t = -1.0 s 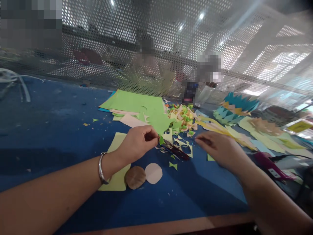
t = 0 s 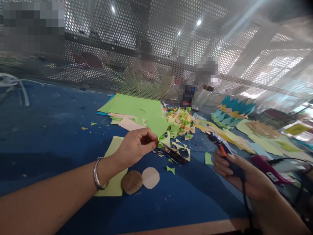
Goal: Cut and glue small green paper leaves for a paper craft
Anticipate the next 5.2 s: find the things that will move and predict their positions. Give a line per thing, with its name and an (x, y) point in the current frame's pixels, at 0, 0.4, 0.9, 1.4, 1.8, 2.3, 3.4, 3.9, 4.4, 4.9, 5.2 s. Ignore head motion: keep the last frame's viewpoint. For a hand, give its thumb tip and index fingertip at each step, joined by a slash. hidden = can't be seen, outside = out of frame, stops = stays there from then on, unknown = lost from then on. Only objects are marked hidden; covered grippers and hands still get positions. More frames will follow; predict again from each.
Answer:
small green paper leaf sprig: (160, 143) (163, 147) (165, 149) (166, 153) (166, 153) (166, 153) (157, 130) (153, 128) (157, 137) (157, 161) (157, 163)
dark blue hot glue gun: (223, 148) (214, 145) (206, 158) (207, 163) (208, 165) (209, 166) (218, 145) (212, 144) (216, 152) stops
left hand: (159, 144)/(156, 143) (165, 150)/(159, 147) (165, 153)/(161, 151) (164, 158)/(162, 154) (164, 158)/(162, 154) (165, 158)/(162, 154) (155, 135)/(154, 133) (152, 130)/(151, 128) (155, 136)/(154, 136) (155, 158)/(157, 162) (135, 144)/(136, 140)
right hand: (225, 152)/(223, 160) (217, 156)/(211, 159) (201, 172)/(207, 182) (198, 174)/(200, 180) (197, 174)/(201, 181) (201, 174)/(199, 179) (213, 150)/(223, 163) (216, 144)/(221, 156) (206, 150)/(210, 154) (176, 157)/(177, 155) (176, 157)/(176, 156)

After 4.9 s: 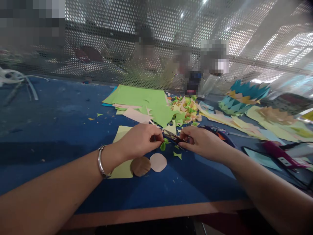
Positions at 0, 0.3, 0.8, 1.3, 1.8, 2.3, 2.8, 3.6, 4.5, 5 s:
small dark scissors: (177, 138) (176, 137) (179, 133) (181, 124) (183, 122) (188, 123) (184, 131) (183, 131) (183, 133) (182, 134)
pale yellow paper sheet: (122, 162) (122, 162) (122, 136) (141, 143) (165, 153) (151, 148) (153, 150) (154, 151) (156, 160) (155, 164)
left hand: (161, 143)/(163, 147) (140, 131)/(141, 128) (125, 118)/(127, 118) (149, 125)/(155, 119) (170, 134)/(170, 132) (161, 132)/(160, 126) (164, 133)/(163, 131) (166, 135)/(164, 134) (170, 137)/(167, 140) (171, 138)/(168, 141)
right hand: (182, 143)/(183, 142) (182, 143)/(181, 142) (184, 136)/(186, 138) (180, 125)/(186, 130) (180, 127)/(176, 123) (185, 126)/(181, 127) (178, 136)/(175, 134) (177, 136)/(177, 137) (176, 137)/(176, 139) (176, 138)/(176, 140)

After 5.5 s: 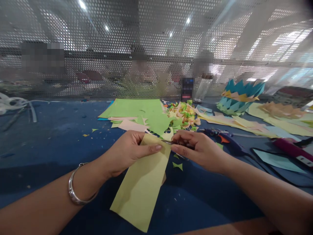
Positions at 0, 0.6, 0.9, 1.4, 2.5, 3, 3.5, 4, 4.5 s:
pale yellow paper sheet: (141, 183) (143, 185) (143, 188) (142, 190) (145, 195) (145, 199) (156, 193) (156, 195) (155, 196)
left hand: (165, 147)/(163, 152) (167, 149)/(164, 155) (168, 150)/(166, 156) (169, 152)/(167, 156) (172, 157)/(167, 163) (174, 159)/(166, 166) (169, 153)/(171, 158) (170, 153)/(172, 159) (171, 156)/(170, 164)
right hand: (171, 147)/(173, 149) (170, 149)/(173, 150) (170, 150)/(174, 151) (170, 150)/(174, 152) (168, 152)/(172, 154) stops

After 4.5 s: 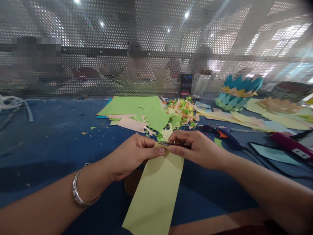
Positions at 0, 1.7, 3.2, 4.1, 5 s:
small dark scissors: (171, 144) (175, 135) hidden hidden hidden
pale yellow paper sheet: (155, 189) (103, 155) (97, 157) stops
thin pale yellow paper strip: hidden hidden (160, 125) (166, 130) (162, 135)
left hand: (170, 151)/(169, 159) (129, 127)/(132, 124) (160, 133)/(155, 127) (164, 137)/(158, 131) (166, 139)/(157, 132)
right hand: (168, 148)/(171, 149) (172, 140)/(174, 139) (171, 147)/(163, 142) (168, 152)/(167, 149) (168, 158)/(167, 157)

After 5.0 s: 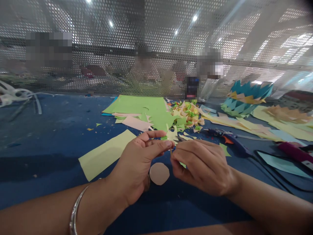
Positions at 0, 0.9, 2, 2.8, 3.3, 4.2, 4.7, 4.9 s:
thin pale yellow paper strip: (169, 136) (175, 150) (172, 150) (174, 149) (162, 134) (173, 152) stops
left hand: (174, 140)/(164, 133) (180, 152)/(178, 156) (183, 156)/(178, 158) (174, 141)/(161, 134) (168, 133)/(159, 143) (179, 149)/(177, 152) (180, 153)/(176, 152) (179, 153)/(175, 153)
right hand: (175, 159)/(173, 159) (176, 147)/(177, 147) (176, 148)/(178, 144) (178, 146)/(179, 142) (185, 140)/(188, 137) (178, 148)/(178, 145) (176, 149)/(177, 141) (176, 149)/(176, 141)

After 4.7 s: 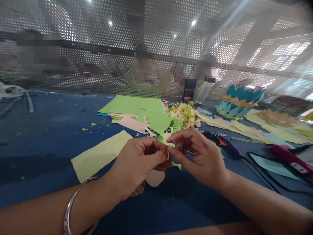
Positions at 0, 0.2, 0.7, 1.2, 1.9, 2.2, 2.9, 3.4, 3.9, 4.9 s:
small green paper leaf sprig: hidden hidden hidden hidden (160, 142) (160, 142) (151, 133) (146, 138) hidden hidden
thin pale yellow paper strip: (168, 155) (168, 155) (167, 154) (169, 152) (153, 136) (155, 138) (149, 130) (145, 125) (151, 130) (153, 135)
thin blue stick: hidden hidden hidden hidden (170, 149) (170, 148) (171, 154) (170, 153) (170, 143) (167, 133)
left hand: (175, 155)/(171, 154) (174, 155)/(170, 155) (172, 154)/(172, 156) (175, 159)/(172, 156) (157, 133)/(155, 134) (159, 139)/(157, 141) (151, 130)/(151, 131) (148, 128)/(148, 129) (154, 134)/(154, 131) (158, 139)/(157, 136)
right hand: (172, 150)/(172, 143) (171, 151)/(172, 143) (172, 150)/(173, 143) (173, 149)/(174, 142) (179, 155)/(179, 156) (180, 156)/(180, 157) (184, 158)/(183, 160) (186, 159)/(186, 161) (190, 161)/(183, 158) (188, 142)/(186, 142)

